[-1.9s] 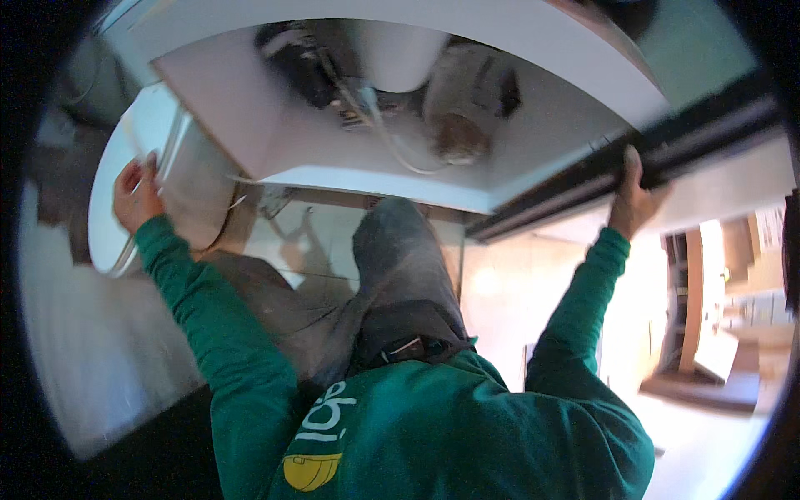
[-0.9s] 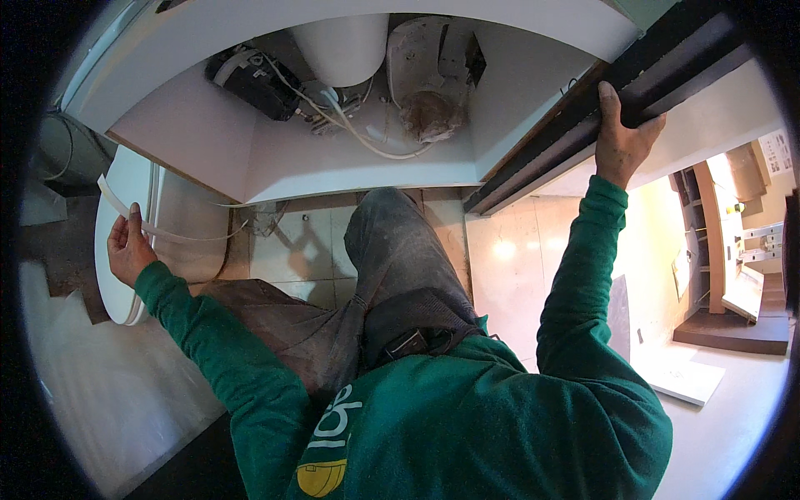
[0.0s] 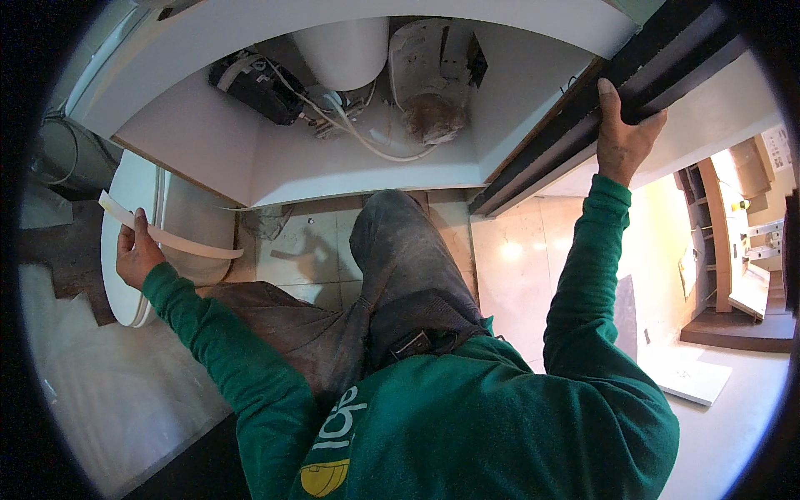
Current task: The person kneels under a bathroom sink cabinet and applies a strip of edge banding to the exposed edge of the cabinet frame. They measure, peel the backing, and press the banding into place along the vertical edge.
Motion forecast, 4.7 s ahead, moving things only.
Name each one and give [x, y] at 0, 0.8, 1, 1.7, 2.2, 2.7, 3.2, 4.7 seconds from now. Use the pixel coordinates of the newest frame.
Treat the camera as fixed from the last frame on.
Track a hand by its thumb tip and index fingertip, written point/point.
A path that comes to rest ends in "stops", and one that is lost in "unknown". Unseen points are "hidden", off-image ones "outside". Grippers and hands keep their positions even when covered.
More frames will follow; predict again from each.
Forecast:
white edge banding strip: [168, 239] [180, 243] [179, 236] [176, 231] [142, 185] [148, 178] [151, 170] [450, 149]
left hand: [138, 211]/[131, 219] [141, 217]/[133, 221] [145, 210]/[132, 213] [140, 201]/[125, 205] [155, 182]/[137, 182] [160, 181]/[142, 181] [157, 179]/[147, 185] [478, 112]/[448, 92]
right hand: [601, 83]/[651, 89] [610, 84]/[644, 91] [609, 84]/[644, 90] [606, 82]/[647, 91] [614, 88]/[647, 91] [614, 87]/[650, 94] [611, 105]/[637, 106] [467, 243]/[475, 236]

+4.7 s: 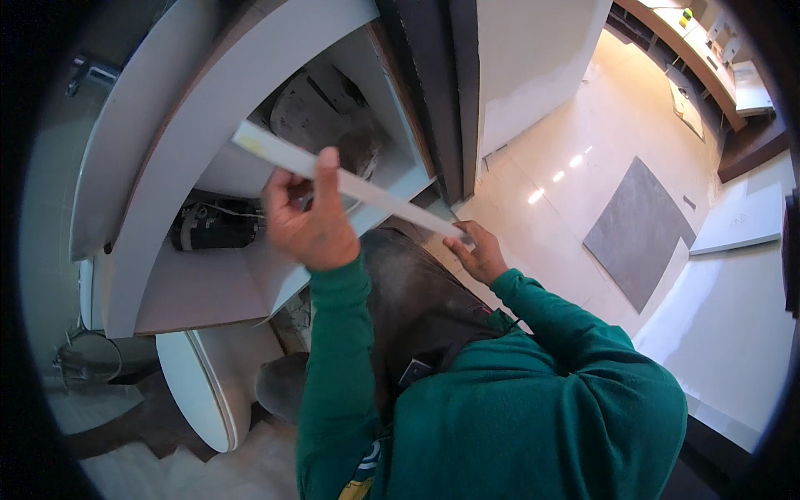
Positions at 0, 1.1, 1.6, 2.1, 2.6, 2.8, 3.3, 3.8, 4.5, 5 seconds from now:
white edge banding strip: [355, 186] [407, 128] [401, 151] [408, 147] [406, 150] [406, 162] [416, 212] [557, 179] [472, 151] [421, 132]
left hand: [326, 157]/[299, 158] [387, 84]/[371, 84] [358, 96]/[350, 97] [371, 91]/[361, 87] [363, 91]/[355, 89] [342, 116]/[336, 113] [329, 192]/[330, 189] [365, 213]/[360, 213] [461, 114]/[448, 105] [391, 84]/[387, 83]
right hand: [443, 242]/[449, 230] [429, 207]/[440, 187] [444, 231]/[450, 206] [444, 237]/[447, 224] [449, 253]/[447, 238] [471, 244]/[472, 233] [510, 194]/[481, 232] [560, 138]/[551, 147] [445, 197]/[463, 173] [444, 213]/[453, 191]

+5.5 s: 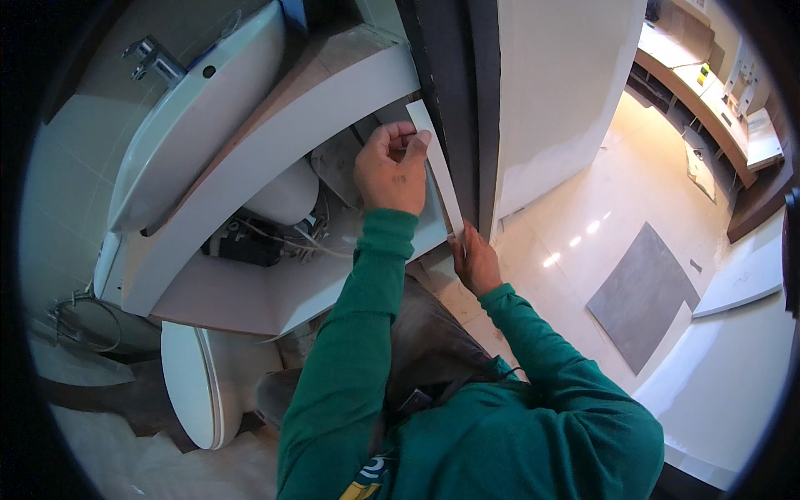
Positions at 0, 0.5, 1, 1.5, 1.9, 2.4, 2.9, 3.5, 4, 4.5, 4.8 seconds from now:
white edge banding strip: [441, 175] [438, 166] [437, 166] [447, 219] [483, 249] [564, 230] [471, 217] [446, 207] [425, 202] [441, 192] [412, 174]
left hand: [424, 135]/[413, 132] [423, 129]/[408, 125] [420, 128]/[406, 124] [428, 200]/[420, 198] [410, 256]/[406, 251] [433, 242]/[419, 226] [457, 192]/[449, 184] [441, 172]/[430, 166] [412, 157]/[403, 153] [421, 156]/[412, 153] [406, 176]/[360, 164]
right hand: [454, 240]/[464, 221] [453, 233]/[463, 217] [450, 233]/[463, 225] [481, 270]/[481, 264] [584, 228]/[587, 230] [554, 233]/[581, 220] [471, 258]/[496, 231] [443, 267]/[460, 249] [429, 265]/[446, 241] [444, 256]/[452, 237] [433, 276]/[437, 251]

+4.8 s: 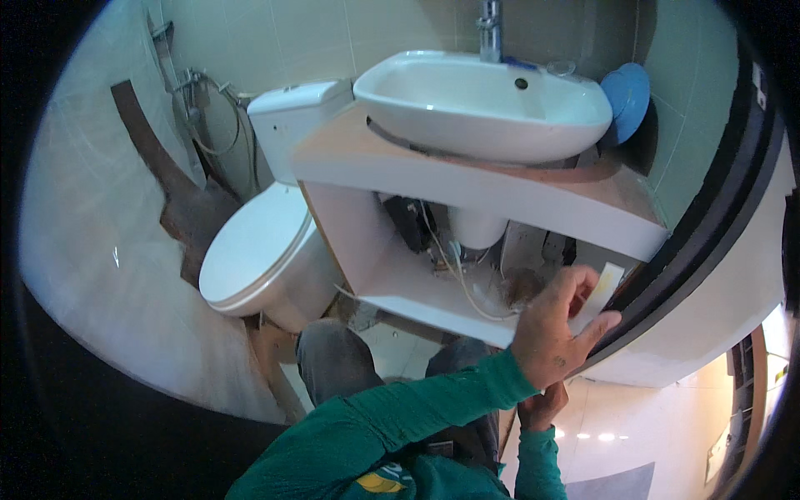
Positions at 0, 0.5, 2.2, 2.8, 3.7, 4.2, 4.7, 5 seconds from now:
white edge banding strip: [590, 306] [344, 294] [315, 302] [384, 249] [416, 267] [425, 269] [411, 268] [411, 254]
left hand: [607, 315]/[590, 283] [333, 234]/[306, 201] [250, 221]/[233, 202] [392, 260]/[388, 230] [425, 278]/[423, 247] [432, 281]/[430, 249] [414, 279]/[414, 246] [404, 273]/[405, 240]
right hand: [522, 374]/[543, 362] [498, 335]/[505, 320] [566, 182]/[572, 171] [621, 187]/[624, 182] [466, 302]/[473, 249] [456, 309]/[464, 269] [584, 236]/[585, 209] [618, 195]/[631, 160]

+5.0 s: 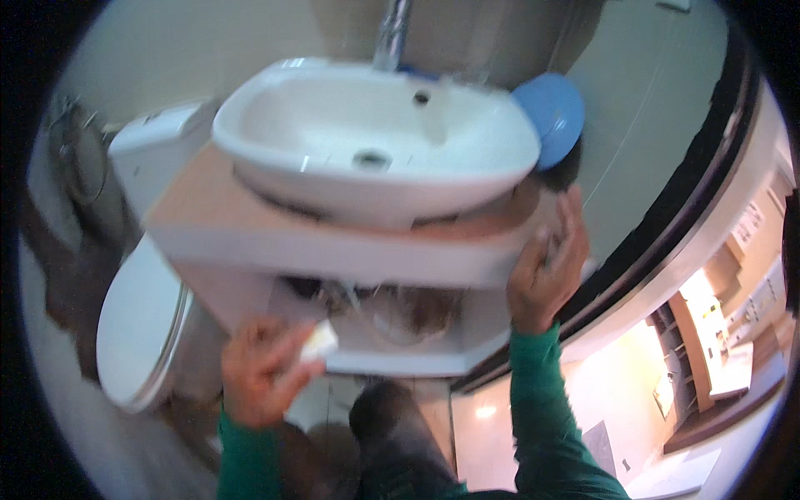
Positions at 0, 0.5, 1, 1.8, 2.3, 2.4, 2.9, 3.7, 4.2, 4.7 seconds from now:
white edge banding strip: [315, 344] [404, 319] [761, 260] [770, 245] [744, 240] [734, 237] [720, 282] [731, 291] [779, 312] hidden
black sanding block: hidden hidden hidden [708, 346] [708, 346] [708, 346] [708, 346] [686, 351] [681, 310] [667, 297]
left hand: [314, 368]/[303, 328] [393, 361]/[384, 294] [771, 291]/[748, 245] [771, 252]/[769, 239] [744, 242]/[742, 232] [735, 239]/[732, 231] [711, 256]/[707, 250] [732, 288]/[732, 279] [774, 309]/[781, 307] unknown
right hand: [549, 232]/[565, 194] [488, 284]/[515, 236] [494, 345]/[492, 313] [692, 419]/[687, 426] [696, 404]/[696, 415] [696, 395]/[698, 406] [699, 362]/[703, 366] [674, 365]/[675, 368] [677, 317]/[669, 314] [661, 305]/[655, 302]

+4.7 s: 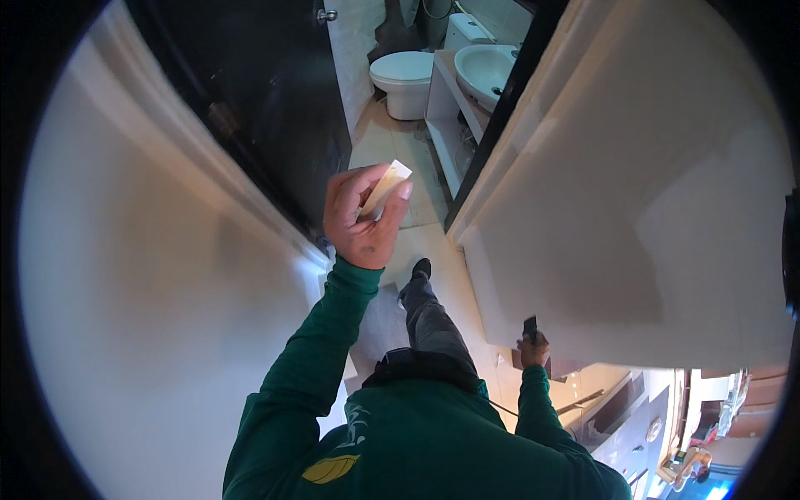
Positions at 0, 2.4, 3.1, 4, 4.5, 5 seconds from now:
white edge banding strip: [382, 190] [441, 172] [429, 187] [437, 186] [430, 188] [428, 188]
black sanding block: [530, 329] hidden [425, 188] [424, 184] stops
left hand: [396, 189]/[380, 172] [439, 178]/[447, 171] [426, 192]/[436, 188] [433, 190]/[443, 187] [426, 193]/[437, 190] [425, 192]/[435, 189]
right hand: [524, 334]/[527, 329] [501, 138]/[520, 136] [422, 205]/[431, 208] [418, 199]/[428, 205] stops

